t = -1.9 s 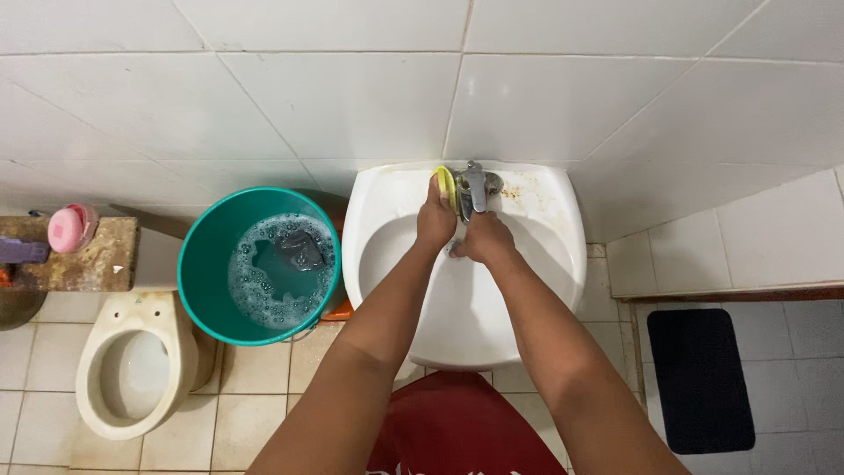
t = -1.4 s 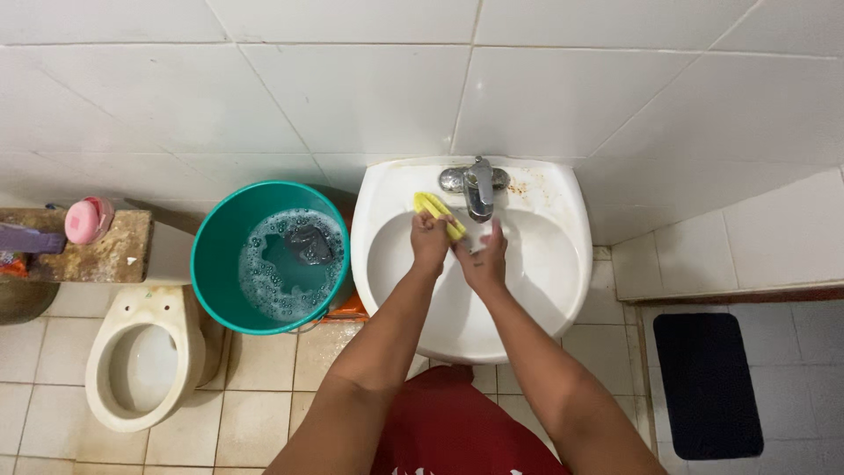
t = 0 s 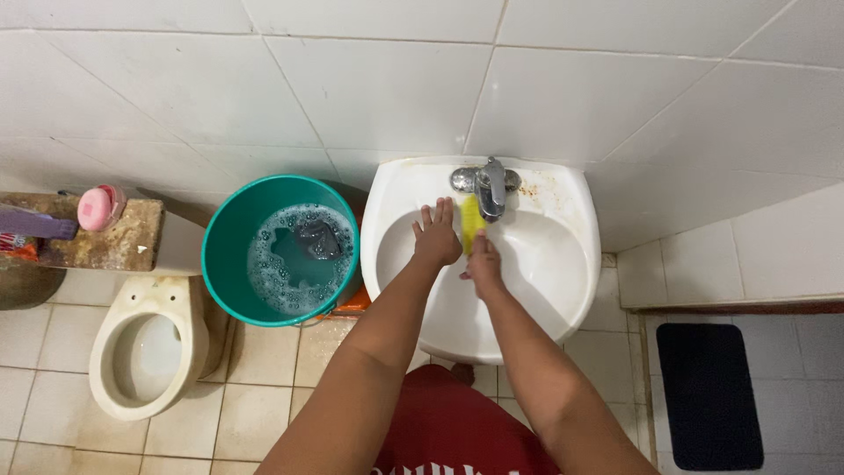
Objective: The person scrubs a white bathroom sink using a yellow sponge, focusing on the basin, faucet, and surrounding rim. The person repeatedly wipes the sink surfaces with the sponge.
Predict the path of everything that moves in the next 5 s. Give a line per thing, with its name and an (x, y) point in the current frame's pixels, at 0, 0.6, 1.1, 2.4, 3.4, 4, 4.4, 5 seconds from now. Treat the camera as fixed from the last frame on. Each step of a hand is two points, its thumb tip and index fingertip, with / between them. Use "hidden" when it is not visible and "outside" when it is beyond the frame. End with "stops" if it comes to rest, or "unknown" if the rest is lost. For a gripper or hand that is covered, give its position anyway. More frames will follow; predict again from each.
yellow scrubbing sponge: (471, 223) (478, 230) (489, 233) (476, 227) (520, 220) (511, 199) (515, 200) (511, 206)
left hand: (454, 240)/(446, 198) (463, 236)/(452, 195) (454, 236)/(450, 195) (460, 238)/(452, 199) (470, 243)/(468, 200) stops
right hand: (481, 231)/(468, 245) (492, 234)/(476, 247) (497, 234)/(482, 242) (482, 241)/(474, 245) (529, 229)/(510, 241) (518, 207)/(503, 226) (522, 209)/(505, 225) (516, 219)/(501, 236)

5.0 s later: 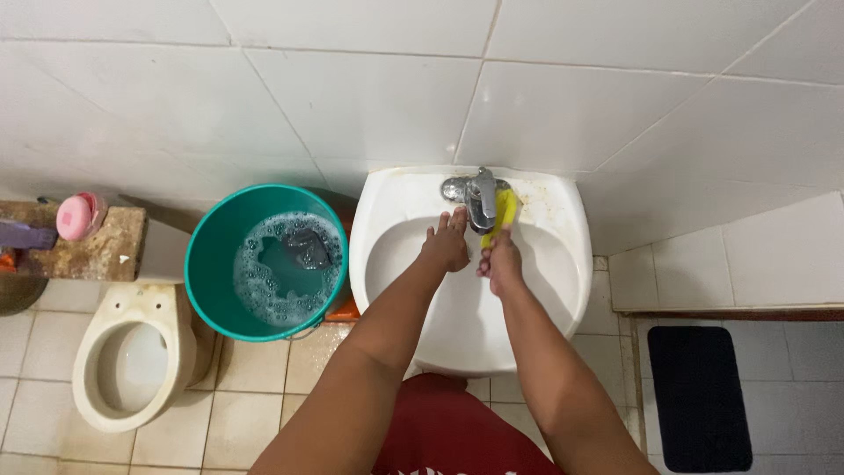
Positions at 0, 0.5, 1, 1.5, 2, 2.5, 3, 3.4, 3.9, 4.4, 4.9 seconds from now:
yellow scrubbing sponge: (502, 214) (500, 220) (501, 218) (503, 214) (475, 254) (450, 241) (474, 187) (481, 170) (485, 171) (487, 175) (481, 178)
left hand: (462, 253)/(461, 207) (460, 255)/(461, 209) (459, 253)/(461, 208) (459, 254)/(462, 208) (471, 242)/(454, 243) (449, 253)/(430, 240) (472, 200)/(460, 176) (481, 177)/(472, 151) (483, 177)/(476, 151) (479, 183)/(475, 153) (472, 186)/(466, 158)
right hand: (507, 227)/(492, 244) (506, 233)/(492, 251) (505, 230)/(491, 246) (507, 227)/(493, 243) (473, 271)/(464, 276) (447, 272)/(449, 260) (456, 232)/(478, 203) (461, 227)/(480, 219) (464, 234)/(474, 223) (464, 240)/(478, 228) (467, 241)/(479, 225)

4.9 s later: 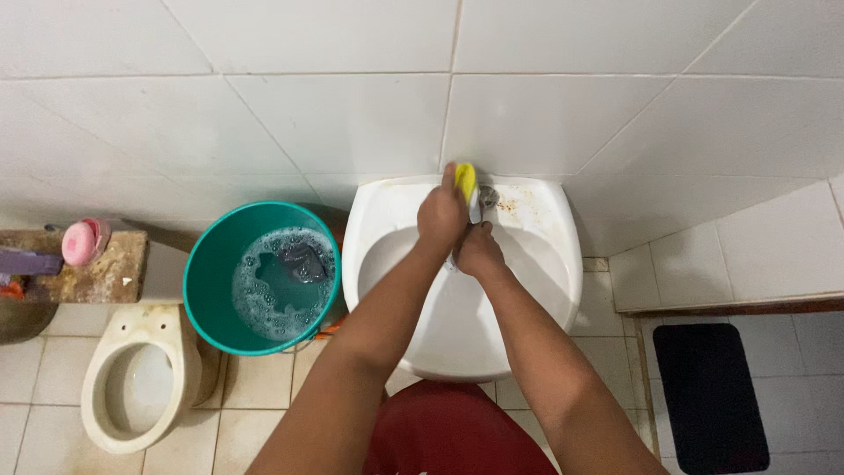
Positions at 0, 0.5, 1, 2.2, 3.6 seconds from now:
yellow scrubbing sponge: (464, 182) (455, 185) (446, 187) (501, 198) (486, 189)
left hand: (456, 190)/(449, 163) (448, 191)/(437, 169) (442, 196)/(428, 176) (468, 206)/(441, 190) (471, 206)/(451, 185)
right hand: (456, 245)/(467, 228) (458, 242)/(463, 220) (455, 242)/(470, 224) (505, 205)/(520, 193) (492, 197)/(499, 179)

